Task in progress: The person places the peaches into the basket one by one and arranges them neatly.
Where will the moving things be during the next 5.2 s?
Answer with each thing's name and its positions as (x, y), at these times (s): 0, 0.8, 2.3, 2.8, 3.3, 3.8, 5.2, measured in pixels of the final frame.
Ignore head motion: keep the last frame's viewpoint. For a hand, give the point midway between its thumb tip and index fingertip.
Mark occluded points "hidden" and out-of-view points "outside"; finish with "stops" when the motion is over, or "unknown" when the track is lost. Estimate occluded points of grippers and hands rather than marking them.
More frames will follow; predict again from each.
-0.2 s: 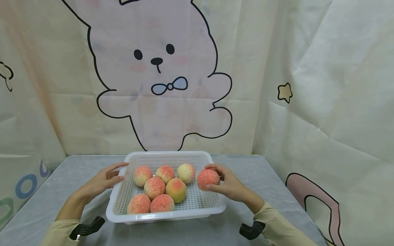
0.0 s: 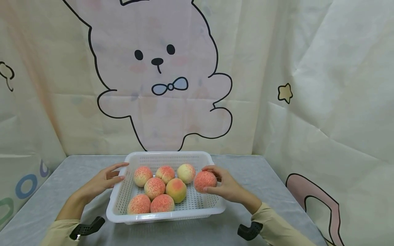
speckled red-pink peach: (205, 182) (198, 190) (196, 200) (196, 200) (192, 202) stops
right hand: (204, 181) (196, 190) (195, 201) (195, 200) (195, 200) (194, 194) (212, 163)

